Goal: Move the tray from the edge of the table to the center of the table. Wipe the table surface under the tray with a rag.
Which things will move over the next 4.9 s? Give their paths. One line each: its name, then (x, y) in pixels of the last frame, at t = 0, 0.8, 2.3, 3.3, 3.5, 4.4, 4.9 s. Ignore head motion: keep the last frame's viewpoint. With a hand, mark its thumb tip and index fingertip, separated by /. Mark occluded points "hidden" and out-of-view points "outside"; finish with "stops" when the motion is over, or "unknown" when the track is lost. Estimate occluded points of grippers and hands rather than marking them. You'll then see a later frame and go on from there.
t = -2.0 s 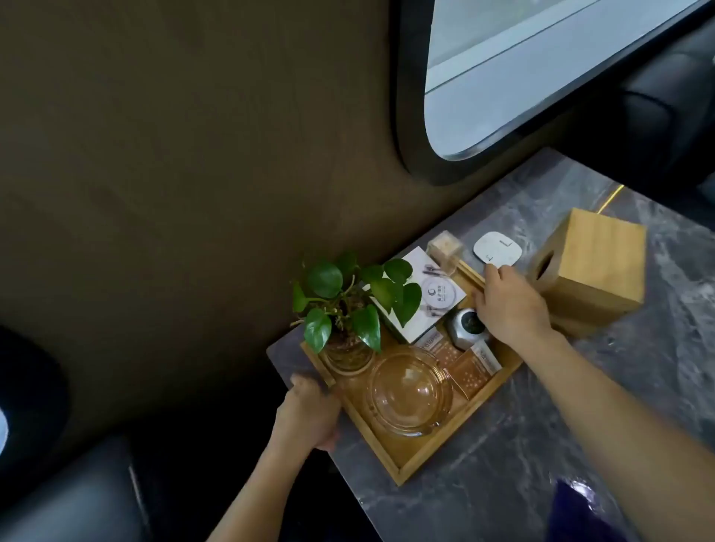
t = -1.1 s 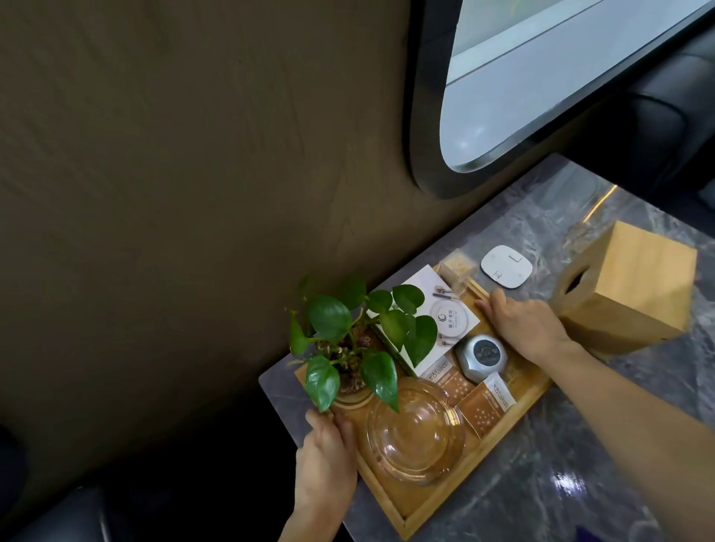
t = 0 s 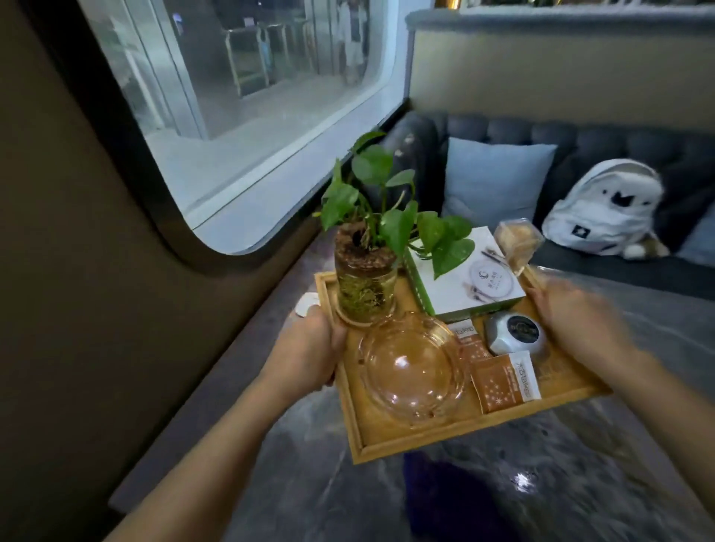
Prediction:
wooden tray with plant and small items: (452, 352) (541, 418) (515, 389) stops
purple rag: (452, 503) (452, 503) (452, 503) (413, 461) (379, 411) (277, 402) (292, 381)
left hand: (341, 318)/(331, 341) (487, 344)/(472, 344) (394, 438)/(365, 402) (297, 450)/(295, 454) (206, 460)/(186, 449) (171, 449)/(158, 434) (169, 452)/(158, 433)
right hand: (527, 284)/(545, 293) (689, 425)/(689, 433) (527, 427)/(546, 401) (411, 478)/(405, 436) (373, 421)/(370, 390) (269, 419)/(274, 399) (270, 383)/(271, 354)

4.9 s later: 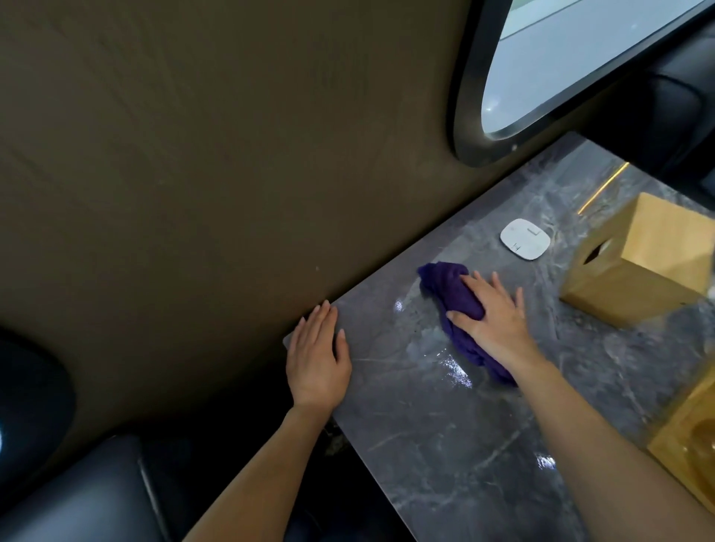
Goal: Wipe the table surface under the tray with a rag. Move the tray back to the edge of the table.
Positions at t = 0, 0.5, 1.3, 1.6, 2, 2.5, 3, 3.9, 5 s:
wooden tray with plant and small items: (690, 438) (690, 438) (690, 438) (690, 438) (690, 438) (690, 438) (690, 438) (690, 438) (684, 487)
purple rag: (464, 313) (347, 409) (488, 316) (477, 303) (377, 373) (342, 500) outside (631, 529) (631, 529)
left hand: (338, 326)/(330, 300) (321, 320)/(326, 300) (327, 326)/(334, 304) (331, 332)/(336, 303) (330, 320)/(335, 296) (361, 335)/(351, 305) (488, 408)/(475, 355) (629, 436)/(608, 406) outside/(675, 381)
right hand: (450, 309)/(459, 276) (353, 433)/(341, 404) (465, 308)/(471, 266) (474, 303)/(473, 268) (374, 397)/(362, 363) (336, 502)/(313, 486) (589, 533)/(552, 469) outside outside

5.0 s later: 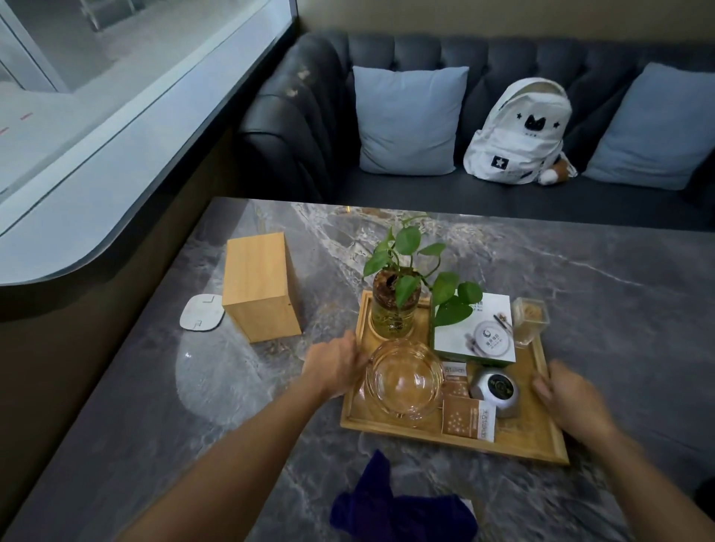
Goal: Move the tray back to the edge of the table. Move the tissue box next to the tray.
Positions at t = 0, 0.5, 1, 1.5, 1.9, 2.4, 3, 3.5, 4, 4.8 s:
wooden tray with plant and small items: (451, 380) (424, 390) (301, 444) (229, 495) (222, 485) (216, 482) (164, 485) (155, 485) (135, 496) (135, 496)
left hand: (369, 346)/(349, 345) (311, 383)/(296, 387) outside outside outside outside outside outside (123, 502)/(132, 471) (224, 269)/(235, 267)
right hand: (534, 374)/(550, 390) (508, 375)/(521, 385) (344, 392)/(361, 402) (213, 412)/(228, 408) (192, 388)/(206, 388) (272, 436)/(222, 390) (219, 433)/(187, 388) (213, 424)/(188, 393) (224, 327)/(222, 314) (235, 292)/(246, 273)

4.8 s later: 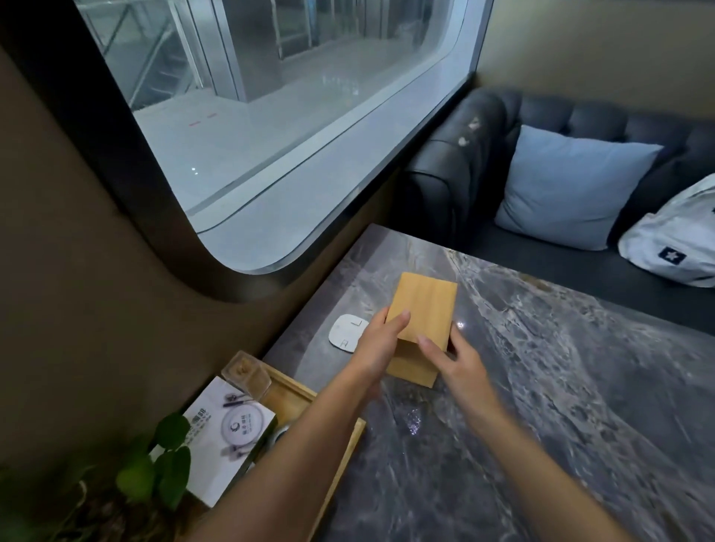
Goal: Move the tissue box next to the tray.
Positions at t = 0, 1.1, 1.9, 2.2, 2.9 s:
wooden tissue box: (420, 324) (401, 342) (402, 352) (376, 346) (330, 344)
left hand: (410, 310)/(415, 309) (443, 378)/(435, 360) (370, 346)/(366, 341) (350, 342)/(340, 332) (356, 368)/(310, 349)
right hand: (416, 336)/(422, 317) (425, 361)/(410, 372) (430, 341)/(434, 333) (405, 340)/(409, 332) (368, 336)/(365, 332)

